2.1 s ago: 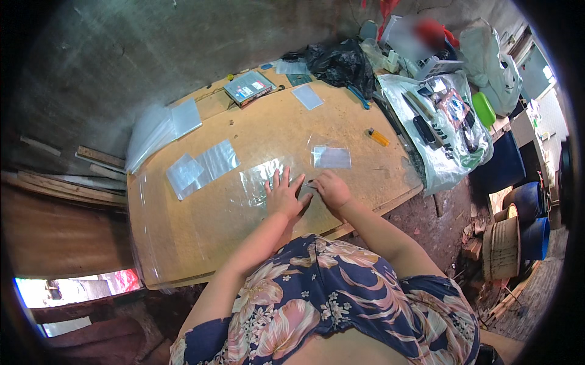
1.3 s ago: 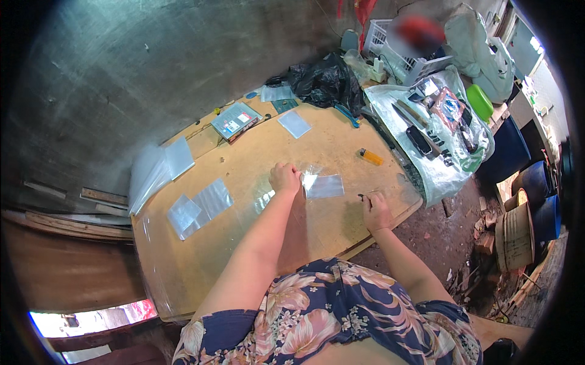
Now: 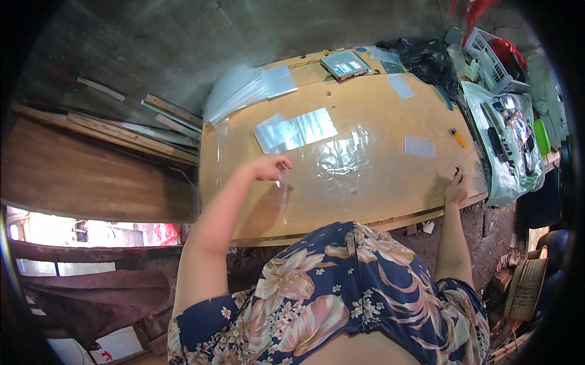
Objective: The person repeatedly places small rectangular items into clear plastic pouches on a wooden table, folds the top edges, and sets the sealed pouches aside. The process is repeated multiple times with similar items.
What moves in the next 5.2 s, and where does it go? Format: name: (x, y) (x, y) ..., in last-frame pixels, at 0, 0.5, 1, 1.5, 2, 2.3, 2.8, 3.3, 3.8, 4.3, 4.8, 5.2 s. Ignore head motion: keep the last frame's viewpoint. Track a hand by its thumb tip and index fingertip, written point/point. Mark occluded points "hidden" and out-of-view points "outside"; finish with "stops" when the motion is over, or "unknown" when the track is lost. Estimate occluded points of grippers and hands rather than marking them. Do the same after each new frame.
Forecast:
small dark stick: (457, 170) (451, 175) (403, 154) (306, 170) (315, 170) (312, 171) (295, 178) (290, 184) (289, 182) (434, 158) (485, 186) (479, 174)
clear plastic bag: (331, 162) (327, 164) (325, 166) (327, 166) (329, 171) (327, 170) (328, 168) (328, 168) (328, 168) (328, 168) (328, 168) (327, 178)
left hand: (279, 180)/(289, 168) (296, 191)/(284, 173) (279, 210)/(280, 187) (279, 208)/(280, 184) (304, 221)/(296, 195) (293, 210)/(279, 183) unknown
right hand: (457, 172)/(457, 171) (452, 178)/(454, 177) (403, 158)/(405, 153) (311, 173)/(310, 167) (317, 173)/(318, 166) (317, 173)/(317, 168) (299, 179)/(298, 176) (294, 182)/(294, 182) (293, 181)/(293, 178) (435, 160)/(436, 157) (484, 186)/(486, 186) (475, 179)/(479, 175)

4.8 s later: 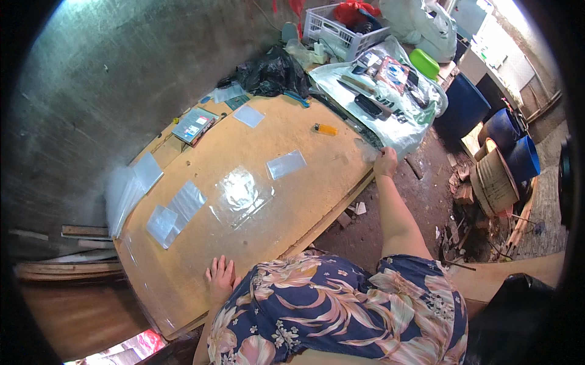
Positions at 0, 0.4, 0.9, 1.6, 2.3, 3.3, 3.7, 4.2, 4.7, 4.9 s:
small dark stick: (381, 151) (367, 146) hidden hidden hidden hidden hidden hidden hidden hidden
clear plastic bag: (239, 208) (241, 225) (233, 221) (141, 275) (145, 281) stops
stack of long folded plastic bags: (176, 214) (176, 214) (176, 214) (176, 214) (178, 214) (175, 231) (183, 232) (147, 203) (161, 213) (161, 213)
clear plastic bag: hidden hidden hidden hidden hidden hidden hidden (238, 106) (236, 210) (225, 210)
left hand: (238, 280)/(230, 262) (230, 266)/(227, 263) (199, 278)/(190, 273) (152, 319)/(139, 308) (181, 271)/(162, 267) (169, 233)/(177, 221) (172, 230)/(180, 219) (138, 217)/(146, 217) (224, 217)/(226, 201) (212, 209)/(217, 219)
right hand: (380, 152)/(381, 150) (365, 153)/(367, 147) (223, 230)/(213, 232) (134, 249)/(125, 247) (174, 232)/(173, 222) (188, 224)/(188, 221) (193, 221)/(200, 216) (309, 85)/(312, 78) (216, 178)/(215, 178) (208, 170)/(216, 175)

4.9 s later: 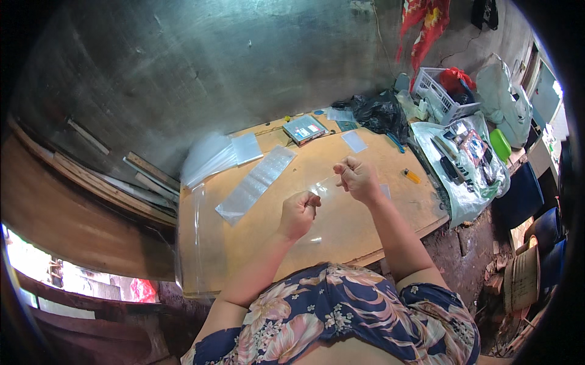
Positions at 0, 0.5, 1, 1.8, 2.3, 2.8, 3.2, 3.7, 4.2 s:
clear plastic bag: (329, 203) (310, 180) (308, 182) (317, 190) (308, 206) (311, 226) (307, 217) (312, 225) (314, 224)
left hand: (318, 197)/(317, 208) (302, 186)/(300, 198) (304, 193)/(302, 206) (312, 209)/(305, 204) (285, 204)/(297, 203) (284, 216)/(277, 210) (304, 240)/(295, 225) (296, 256)/(287, 229) (283, 259)/(277, 231)
right hand: (332, 166)/(334, 173) (324, 188)/(321, 186) (306, 211)/(309, 204) (326, 188)/(333, 180) (339, 192)/(336, 196) (336, 230)/(338, 241) (305, 244)/(303, 240) (333, 204)/(338, 189) (343, 196)/(342, 183)

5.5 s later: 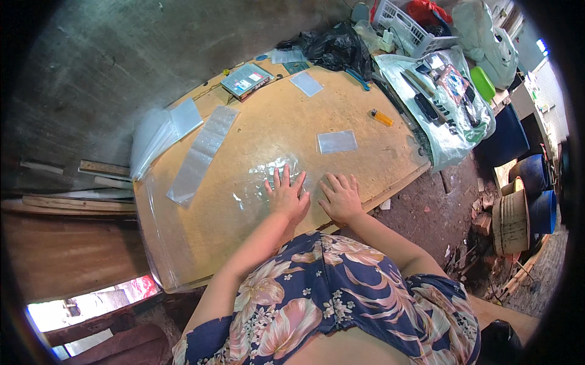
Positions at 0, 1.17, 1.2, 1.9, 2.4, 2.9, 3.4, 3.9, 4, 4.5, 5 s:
small dark stick: hidden (416, 154) (416, 153) (309, 182) (311, 183) (381, 160) (378, 162) (377, 161) (378, 161) (382, 157) (389, 157)
clear plastic bag: (279, 187) (279, 187) (279, 187) (279, 187) (279, 187) (278, 178) (281, 171) (280, 172) (283, 171) (278, 173) (265, 176)
small rectangular plastic packet: (337, 141) (337, 141) (337, 141) (337, 141) (337, 141) (337, 141) (337, 141) (320, 131) (314, 133) (300, 138) (300, 138)
right hand: (321, 202)/(323, 183) (416, 155)/(421, 155) (416, 154)/(421, 155) (313, 184)/(315, 183) (315, 185)/(317, 184) (384, 160)/(386, 161) (380, 163)/(382, 162) (381, 163)/(382, 163) (380, 162)/(382, 163) (384, 158)/(386, 159) (390, 158)/(391, 159)

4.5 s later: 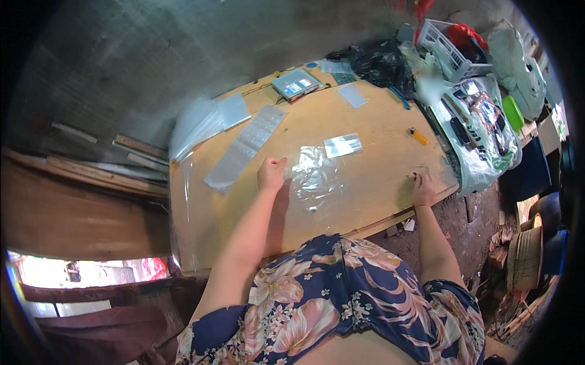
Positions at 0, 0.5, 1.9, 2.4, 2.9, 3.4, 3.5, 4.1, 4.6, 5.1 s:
small dark stick: (415, 174) (421, 175) (250, 202) (244, 208) (245, 210) (280, 175) (313, 166) (460, 184) (448, 172) hidden
clear plastic bag: (313, 179) (300, 180) (301, 183) (301, 183) (301, 183) (301, 183) (301, 183) (301, 183) (296, 187) (307, 188)
left hand: (287, 162)/(278, 165) (245, 208)/(254, 202) (236, 221)/(234, 207) (236, 222)/(233, 208) unknown
right hand: (417, 175)/(419, 176) (422, 176)/(423, 178) (252, 202)/(254, 200) (249, 209)/(250, 205) (250, 211)/(251, 208) (280, 174)/(280, 177) (313, 166)/(311, 169) (461, 185)/(463, 184) (448, 178)/(449, 175) (304, 209)/(288, 191)

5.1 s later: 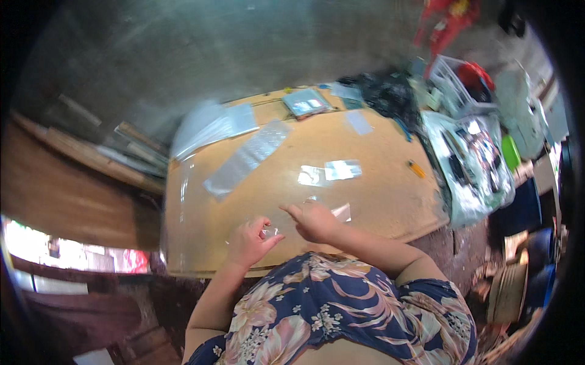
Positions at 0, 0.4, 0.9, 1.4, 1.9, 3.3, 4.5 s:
stack of long folded plastic bags: (247, 158) (247, 158) (247, 158) (248, 161) (261, 186) (244, 167) (244, 167)
clear plastic bag: (302, 205) (220, 213) (188, 205) (195, 209) (188, 211) stops
clear plastic bag: hidden hidden hidden hidden hidden (284, 152) (322, 178)
left hand: (275, 236)/(266, 228) (170, 241)/(171, 236) (177, 236)/(174, 224) (214, 225)/(200, 220) (239, 203)/(250, 202) (296, 157)/(300, 165) (314, 181)/(307, 184)
right hand: (300, 225)/(286, 207) (227, 195)/(225, 194) (200, 175)/(194, 167) (238, 189)/(238, 187) (270, 173)/(272, 177) (305, 176)/(318, 157) (333, 170)/(347, 164)

